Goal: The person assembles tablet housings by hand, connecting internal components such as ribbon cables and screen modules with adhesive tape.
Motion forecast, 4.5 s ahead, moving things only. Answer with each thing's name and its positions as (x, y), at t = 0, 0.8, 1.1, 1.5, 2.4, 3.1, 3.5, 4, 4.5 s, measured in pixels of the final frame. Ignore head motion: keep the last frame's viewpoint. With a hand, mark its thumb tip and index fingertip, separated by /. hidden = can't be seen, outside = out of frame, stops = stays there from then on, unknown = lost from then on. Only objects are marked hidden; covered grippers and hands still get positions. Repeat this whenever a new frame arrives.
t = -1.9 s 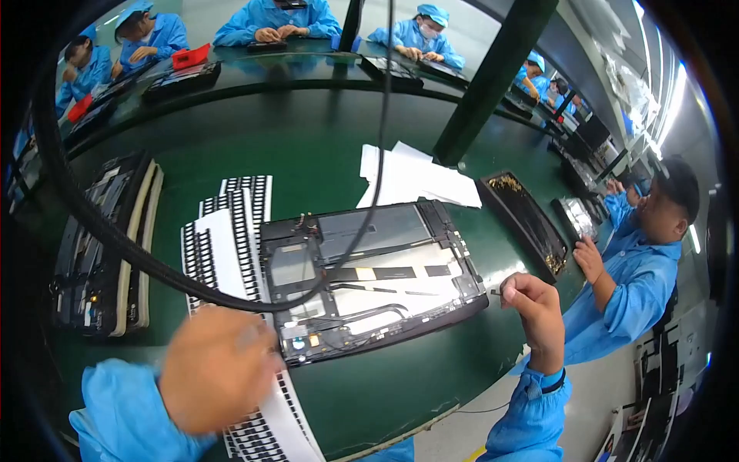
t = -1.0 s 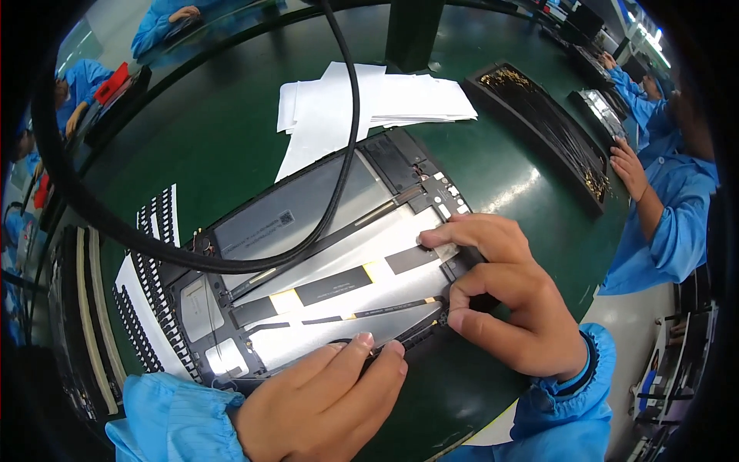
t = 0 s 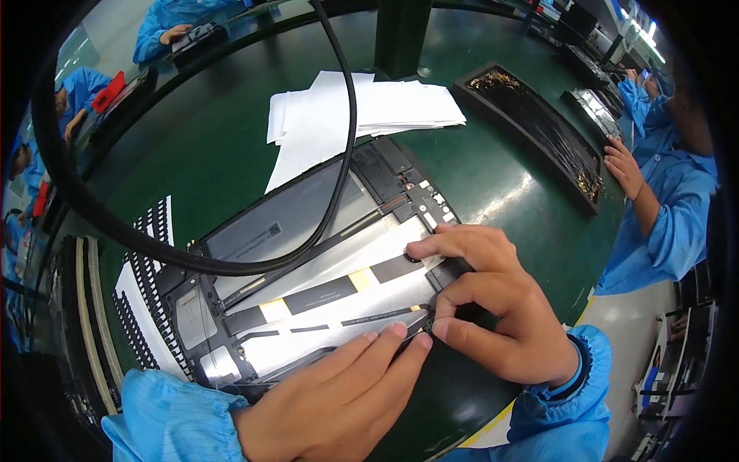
open black tablet housing: (318, 281) (304, 285) (295, 270) (295, 296) (294, 329) (294, 329) (298, 291) (283, 320) (326, 263)
left hand: (383, 398)/(404, 370) (407, 410)/(425, 363) (408, 410)/(428, 358) (393, 412)/(418, 367) outside outside (391, 365)/(422, 322) (378, 399)/(408, 357) (256, 213)/(246, 215)
right hand: (443, 330)/(448, 326) (465, 341)/(461, 325) (465, 335)/(463, 318) (445, 360)/(437, 348) (478, 354)/(486, 352) (462, 314)/(464, 307) (445, 313)/(446, 309) (445, 317)/(451, 306) (395, 400)/(398, 385)

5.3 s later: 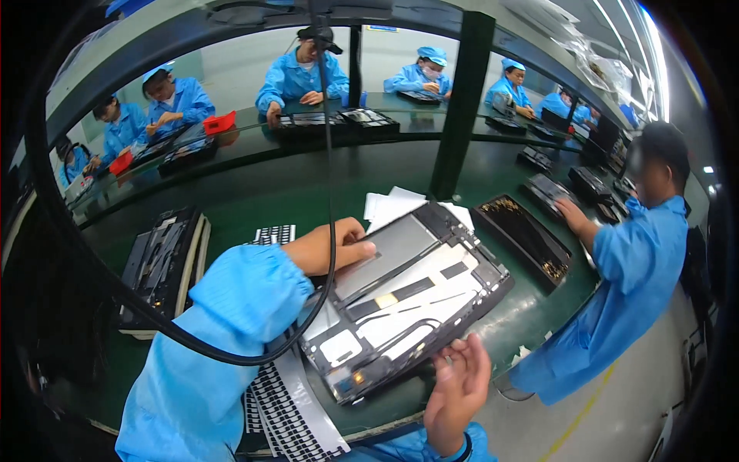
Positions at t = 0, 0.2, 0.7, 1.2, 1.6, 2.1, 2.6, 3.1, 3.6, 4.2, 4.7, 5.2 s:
open black tablet housing: (398, 297) (410, 318) (401, 331) (360, 342) (344, 341) (343, 352) (351, 356) (343, 348) (327, 341) (175, 261) (138, 254) (154, 264)
left hand: (374, 249)/(360, 241) (363, 258)/(355, 250) (344, 273)/(333, 269) (318, 281)/(314, 274) (299, 279)/(298, 288) (299, 286)/(299, 296) (294, 298)/(295, 303) (288, 294)/(289, 296) (274, 293)/(274, 293) (129, 230)/(136, 254) (109, 242)/(115, 262) (122, 253)/(126, 273)
right hand: (436, 370)/(467, 333) (479, 355)/(468, 326) (471, 360)/(452, 347) (465, 354)/(432, 338) (425, 367)/(416, 333) (355, 420)/(396, 355) (336, 435)/(374, 379) (443, 345)/(414, 340) (430, 329)/(410, 324) (226, 240)/(223, 225) (159, 220)/(162, 215) (165, 254)/(198, 226)

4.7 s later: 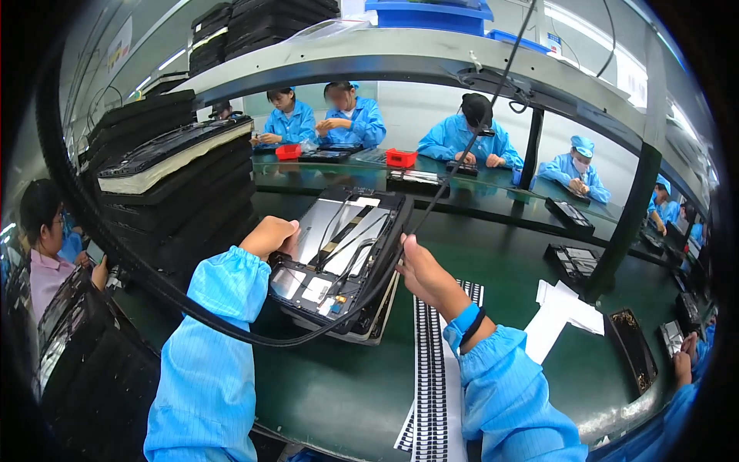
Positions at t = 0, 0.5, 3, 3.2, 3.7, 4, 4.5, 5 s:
bunch of white backing papers: (560, 314) (560, 314) (560, 314) (560, 314) (554, 316) (547, 322) (561, 310) (559, 300)
sheets of black tape pieces: (439, 375) (439, 375) (439, 375) (439, 375) (439, 375) (439, 375) (439, 375) (435, 352)
left hand: (298, 223)/(296, 243) (302, 238)/(297, 257) unknown
right hand: (398, 238)/(380, 230) (363, 263)/(393, 251) (654, 411)/(678, 381) (641, 381)/(658, 354) (542, 338)/(540, 337) (550, 330)/(538, 310) (578, 305)/(576, 306) (573, 325)/(578, 313)

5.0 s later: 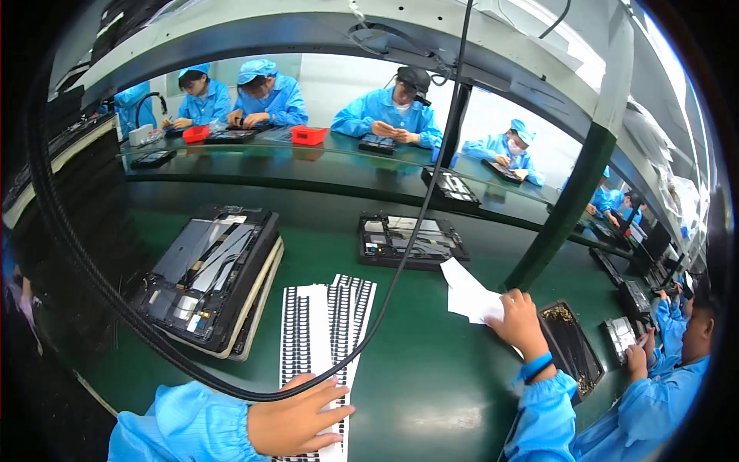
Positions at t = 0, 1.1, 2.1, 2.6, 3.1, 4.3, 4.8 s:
open black tablet housing: (410, 240) (410, 240) (364, 235) (378, 195) (448, 359) (427, 367) (431, 369)
sheets of black tape pieces: (321, 364) (337, 358) (337, 358) (337, 358) (333, 379) (338, 390) (321, 356)
left hand: (338, 438)/(351, 411) (363, 278)/(352, 256) (342, 266)/(314, 229) (341, 227)/(310, 186) (329, 447)/(338, 407) (328, 385)/(335, 349) (380, 444)/(401, 432)
right hand: (496, 321)/(502, 307) (510, 354)/(500, 317) (417, 247)/(427, 248) (453, 211)/(455, 213) (529, 360)/(522, 347) (452, 351)/(455, 355) (441, 425)/(443, 423)

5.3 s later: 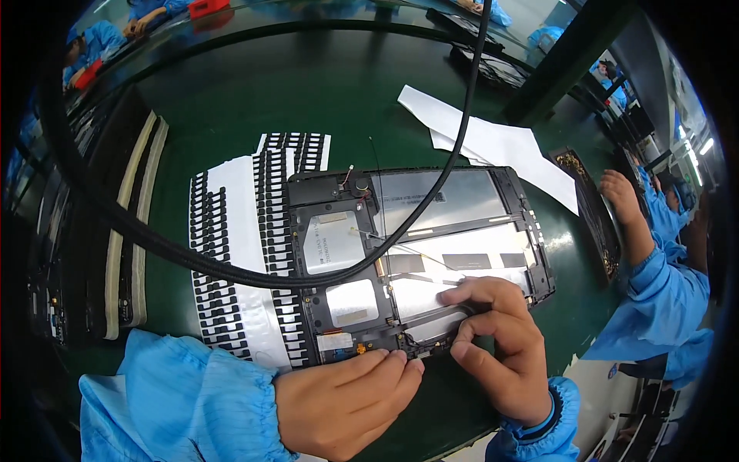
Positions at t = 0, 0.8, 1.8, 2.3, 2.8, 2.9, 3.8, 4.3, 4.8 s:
open black tablet housing: (418, 260) (416, 259) (438, 252) (438, 252) (438, 252) (438, 252) (455, 245) (465, 237) (454, 236)
sheets of black tape pieces: (252, 266) (252, 266) (264, 319) (271, 323) (239, 249) stops
left hand: (376, 395)/(397, 380) (398, 389)/(411, 374) (251, 313)/(234, 255) (263, 297)/(239, 229) (317, 432)/(349, 400) (429, 421)/(469, 389) (473, 387)/(494, 352) (487, 375)/(498, 342) (491, 367)/(497, 339)
right hand: (455, 351)/(465, 346) (461, 358)/(465, 342) (312, 276)/(314, 268) (222, 190)/(232, 181) (543, 358)/(544, 356) (557, 318)/(555, 315) (517, 317)/(520, 311) (535, 323)/(543, 311) (521, 323)/(530, 313)

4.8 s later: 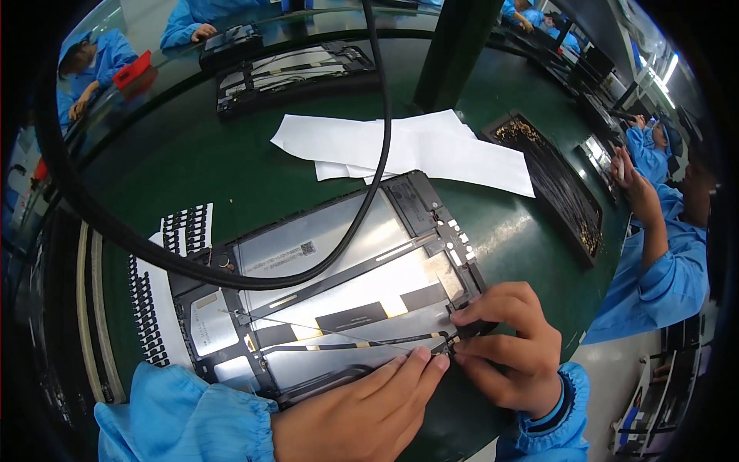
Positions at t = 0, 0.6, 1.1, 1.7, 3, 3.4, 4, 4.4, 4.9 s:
open black tablet housing: (329, 300) (351, 320) (353, 261) (358, 316) (36, 277) (62, 301) (50, 321) stops
left hand: (421, 419)/(429, 386) (289, 375)/(330, 348) (316, 234)/(296, 209) (310, 233)/(264, 211) unknown
right hand: (467, 356)/(471, 349) (474, 397)/(483, 379) (366, 415)/(399, 362) (397, 442)/(467, 370) (36, 309)/(55, 216) (58, 290)/(75, 251) (134, 361)/(137, 331) unknown

